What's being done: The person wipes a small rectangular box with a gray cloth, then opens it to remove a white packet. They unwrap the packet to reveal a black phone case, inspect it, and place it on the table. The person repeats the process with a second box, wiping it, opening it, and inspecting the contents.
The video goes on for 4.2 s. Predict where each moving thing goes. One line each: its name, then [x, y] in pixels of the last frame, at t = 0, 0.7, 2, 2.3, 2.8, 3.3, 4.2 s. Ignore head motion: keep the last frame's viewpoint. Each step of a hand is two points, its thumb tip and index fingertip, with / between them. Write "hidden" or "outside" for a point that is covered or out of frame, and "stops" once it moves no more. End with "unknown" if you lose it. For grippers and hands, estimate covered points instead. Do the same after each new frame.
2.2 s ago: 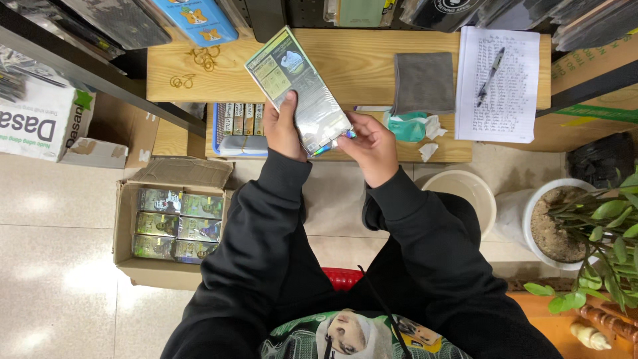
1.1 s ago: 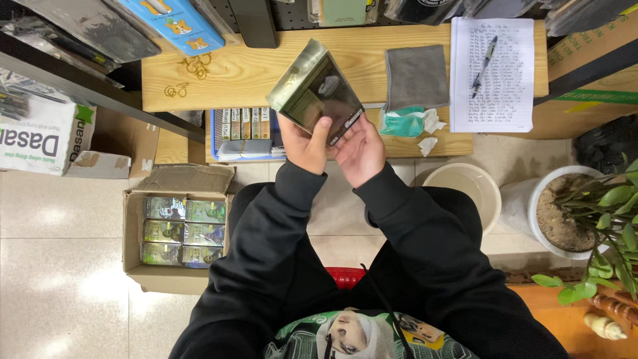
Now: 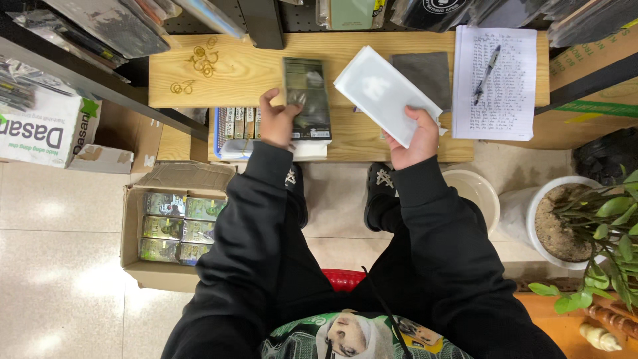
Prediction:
dark rectangular screen protector box: [307, 100] [306, 70] [299, 62] stops
stack of white packets: [387, 97] [392, 86] [356, 54] [357, 60] [358, 70] [357, 82] [340, 74]
blue cartoon phone case package: [211, 16] [211, 16] [211, 16] [211, 16] [211, 16] [211, 16] outside
left hand: [299, 108]/[279, 93] [325, 111]/[310, 84] [348, 78]/[346, 63] [348, 78]/[346, 63] [354, 87]/[350, 84] [358, 108]/[343, 98] outside
right hand: [404, 111]/[407, 110] [412, 106]/[413, 109] [370, 86]/[373, 73] [367, 94]/[371, 85] [370, 99]/[374, 94] [369, 102]/[370, 102] [366, 106]/[381, 92]

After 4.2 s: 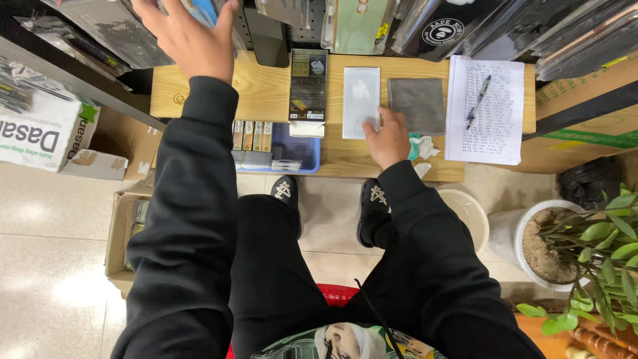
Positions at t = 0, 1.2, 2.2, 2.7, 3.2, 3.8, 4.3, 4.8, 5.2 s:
white packet sleeve: hidden hidden [369, 111] [327, 132] [334, 144] [333, 145] [369, 202] [379, 224] [353, 236]
black screen protector with gorilla print: hidden hidden hidden hidden [334, 95] [333, 84] [382, 142] [429, 142] [368, 176]
blue cartoon phone case package: [202, 12] [215, 43] stops
left hand: [236, 3]/outside [355, 169]/[347, 158] [330, 145]/[316, 123] [305, 115]/[342, 107] [307, 126]/[358, 134] [304, 133]/[356, 135] [349, 171]/[394, 183] [372, 203]/[413, 212] [347, 168]/[393, 181]
right hand: [366, 126]/[381, 113] [364, 125]/[373, 121] [386, 137]/[393, 129] [349, 165]/[351, 154] [333, 178]/[332, 183] [334, 189]/[335, 184] [417, 143]/[362, 121] [488, 118]/[447, 94] [402, 132]/[364, 121]

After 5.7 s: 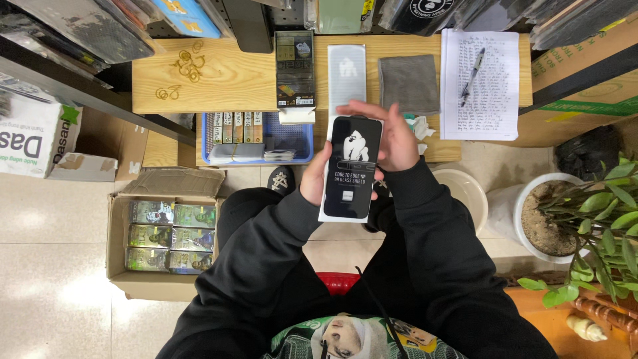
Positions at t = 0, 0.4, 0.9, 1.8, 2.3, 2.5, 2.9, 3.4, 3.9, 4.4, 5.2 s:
white packet sleeve: [325, 189] [310, 172] [302, 167] [308, 166] [271, 140] [283, 154] [308, 167] [294, 154] [301, 159] [319, 177] [305, 168]
black screen protector with gorilla print: [352, 168] [335, 152] [328, 147] [333, 150] [296, 127] [305, 132] [335, 152] [318, 138] [325, 144] [344, 159] [330, 143]
left hand: [329, 138]/[379, 160] [310, 126]/[361, 143] [302, 125]/[353, 136] [307, 124]/[339, 126] [260, 108]/[317, 102] [273, 112]/[328, 110] [318, 135]/[347, 134] [295, 114]/[335, 118] [299, 114]/[342, 117] [328, 139]/[366, 147] [306, 112]/[339, 121]
right hand: [398, 107]/[370, 99] [393, 110]/[392, 125] [397, 111]/[380, 133] [342, 168]/[334, 119] [308, 225]/[285, 190] [315, 220]/[292, 185] [351, 171]/[331, 134] [328, 200]/[311, 157] [326, 193]/[305, 159] [371, 148]/[364, 101] [326, 195]/[306, 161]

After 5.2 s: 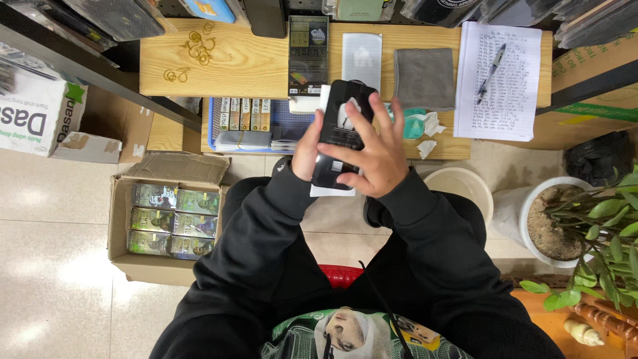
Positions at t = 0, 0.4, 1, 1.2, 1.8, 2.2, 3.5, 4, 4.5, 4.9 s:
white packet sleeve: [317, 160] [331, 200] [339, 134] [338, 128] [322, 158] [313, 101] [290, 145] [296, 154] [303, 156] [306, 159]
black screen protector with gorilla print: [344, 136] [358, 152] [358, 150] [356, 147] [350, 141] [342, 142] [307, 110] [288, 102] [310, 110] [311, 112]
left hand: [321, 102]/[355, 112] [353, 131]/[373, 143] [340, 129]/[381, 141] [342, 130]/[376, 142] [325, 125]/[370, 128] [320, 112]/[336, 112] [275, 94]/[319, 84] [247, 91]/[295, 71] [274, 94]/[318, 80] [273, 95]/[318, 85]
right hand: [338, 188]/[319, 153] [372, 164]/[352, 120] [373, 149]/[363, 102] [379, 145]/[373, 97] [385, 138]/[385, 91] [371, 144]/[375, 93] [327, 174]/[336, 130] [338, 171]/[338, 136] [323, 199]/[316, 161] [330, 193]/[321, 158]

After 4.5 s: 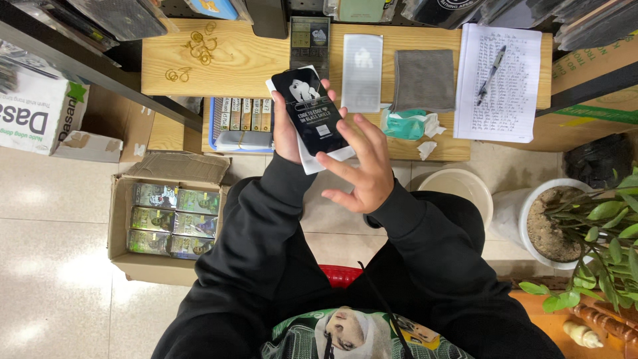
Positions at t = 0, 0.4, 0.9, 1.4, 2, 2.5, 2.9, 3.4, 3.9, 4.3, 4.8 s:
white packet sleeve: [304, 157] [307, 159] [311, 158] [304, 148] [322, 135] [323, 138] [329, 140] [347, 147] [340, 146] [352, 148] [351, 151]
black screen protector with gorilla print: [311, 111] [313, 113] [299, 111] [315, 116] [335, 127] [339, 129] [345, 138] [362, 143] [356, 137] [367, 143] [373, 143]
left hand: [275, 94]/[319, 81] [274, 96]/[319, 86] [260, 92]/[308, 81] [282, 98]/[317, 90] [329, 117]/[330, 96] [336, 122]/[332, 92] [349, 134]/[338, 90] [371, 184]/[355, 96] [368, 175]/[353, 98] [363, 186]/[357, 101] [379, 194]/[371, 110]
right hand: [324, 199]/[316, 161] [331, 193]/[322, 158] [351, 180]/[346, 141] [334, 202]/[323, 167] [348, 192]/[330, 158] [350, 203]/[332, 167] [361, 188]/[339, 154] [380, 170]/[363, 133] [376, 178]/[360, 134] [390, 158]/[373, 121] [413, 139]/[391, 102]

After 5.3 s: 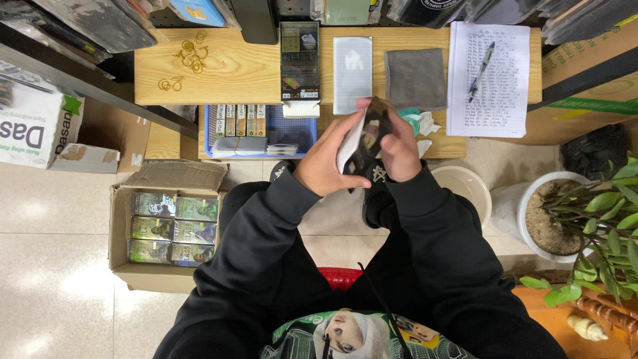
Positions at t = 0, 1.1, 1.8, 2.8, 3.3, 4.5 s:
white packet sleeve: [349, 146] [333, 146] [333, 150] [344, 139] [320, 146] [321, 153]
black screen protector with gorilla print: [369, 142] [375, 146] [375, 148] [352, 132] [349, 143] [350, 148]
left hand: [374, 188]/[360, 113] [342, 134]/[347, 121] [344, 137]/[349, 129] [363, 145]/[356, 108] [331, 117]/[344, 114] [332, 119]/[369, 133]
right hand: [384, 144]/[369, 105] [419, 114]/[371, 97] [418, 118]/[366, 102] [363, 128]/[371, 100] [378, 123]/[381, 100] [381, 130]/[381, 108]

